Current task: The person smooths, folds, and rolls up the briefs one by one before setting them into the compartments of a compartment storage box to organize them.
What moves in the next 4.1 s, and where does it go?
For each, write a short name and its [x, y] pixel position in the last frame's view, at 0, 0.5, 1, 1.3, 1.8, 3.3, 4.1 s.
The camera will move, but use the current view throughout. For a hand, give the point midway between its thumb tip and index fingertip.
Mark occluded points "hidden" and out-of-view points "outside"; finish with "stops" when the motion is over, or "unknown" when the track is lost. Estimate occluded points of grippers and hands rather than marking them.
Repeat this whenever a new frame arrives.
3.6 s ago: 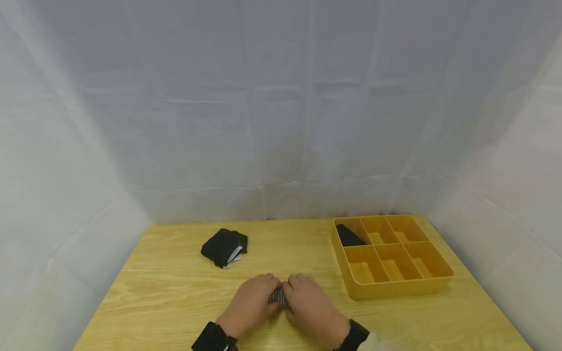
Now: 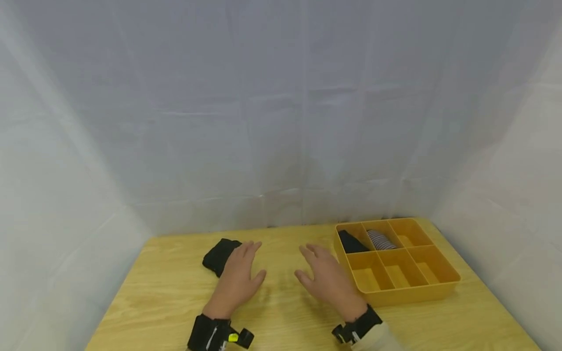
black briefs with white waistband: [220, 255] [220, 255] [227, 256] [230, 265] [253, 281] [279, 299] [275, 310]
left hand: [256, 253] [241, 252] [222, 260] [217, 260] [241, 272] [269, 298] [246, 285]
right hand: [291, 256] [289, 264] [291, 271] [299, 290] [298, 291] [278, 297] [290, 286]

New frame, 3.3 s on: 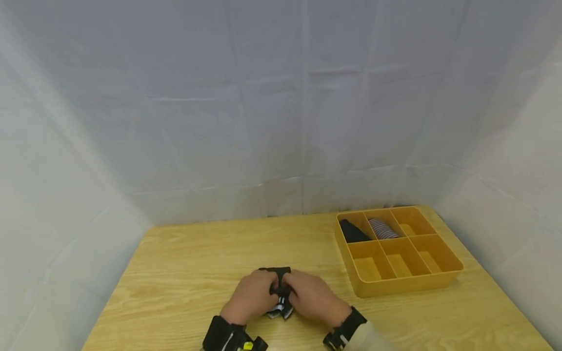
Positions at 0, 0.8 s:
black briefs with white waistband: [279, 291] [275, 301]
left hand: [269, 289] [246, 276]
right hand: [278, 288] [290, 278]

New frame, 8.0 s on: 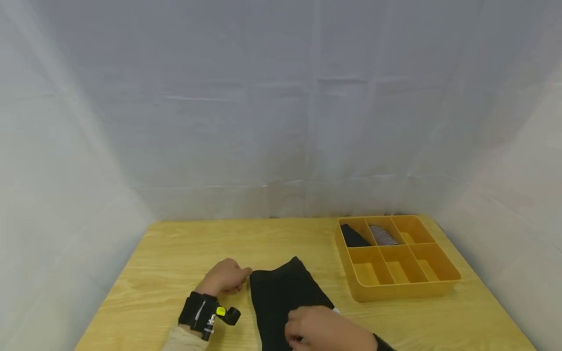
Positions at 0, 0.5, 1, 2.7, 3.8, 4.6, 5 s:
black briefs with white waistband: hidden [288, 306] [273, 293] [265, 310] [266, 311] [265, 312] [273, 309]

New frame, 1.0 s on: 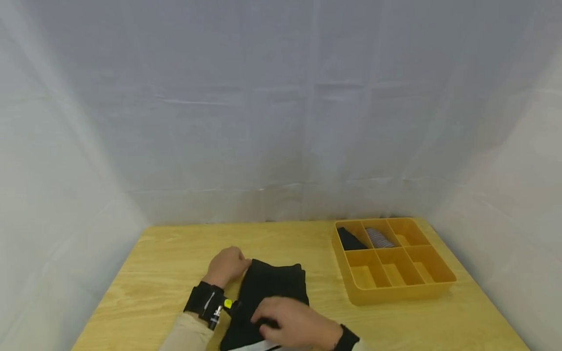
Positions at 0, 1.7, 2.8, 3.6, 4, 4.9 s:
black briefs with white waistband: [270, 297] [263, 314] [263, 316] [263, 317] [271, 313] [265, 298]
left hand: [239, 266] [231, 281] [231, 285] [231, 286] [260, 308] [260, 314]

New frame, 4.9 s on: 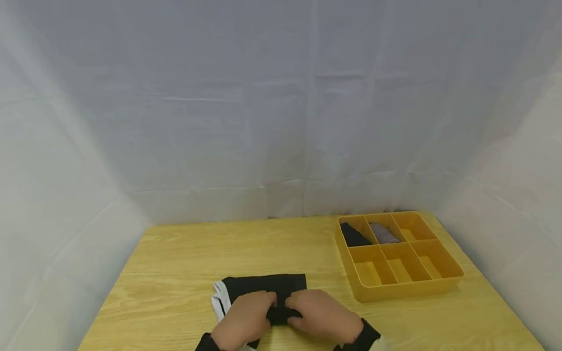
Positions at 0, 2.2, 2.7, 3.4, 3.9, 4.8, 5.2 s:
black briefs with white waistband: [268, 297] [265, 319] [264, 315] [279, 299] [279, 295] [279, 292] [278, 287]
left hand: [263, 313] [237, 299] [238, 300] [252, 314] [259, 321] [265, 327] [264, 310]
right hand: [281, 316] [285, 344] [286, 331] [287, 283] [273, 335] [272, 319] [272, 311]

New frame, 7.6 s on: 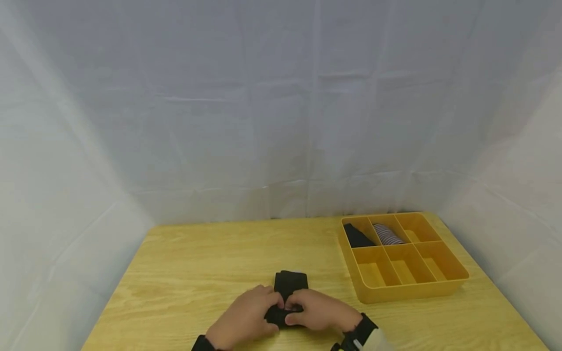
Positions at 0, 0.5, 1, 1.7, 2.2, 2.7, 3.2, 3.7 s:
black briefs with white waistband: [286, 297] [280, 302] [281, 305] [283, 313] [277, 318] [276, 315] [279, 313] [281, 313]

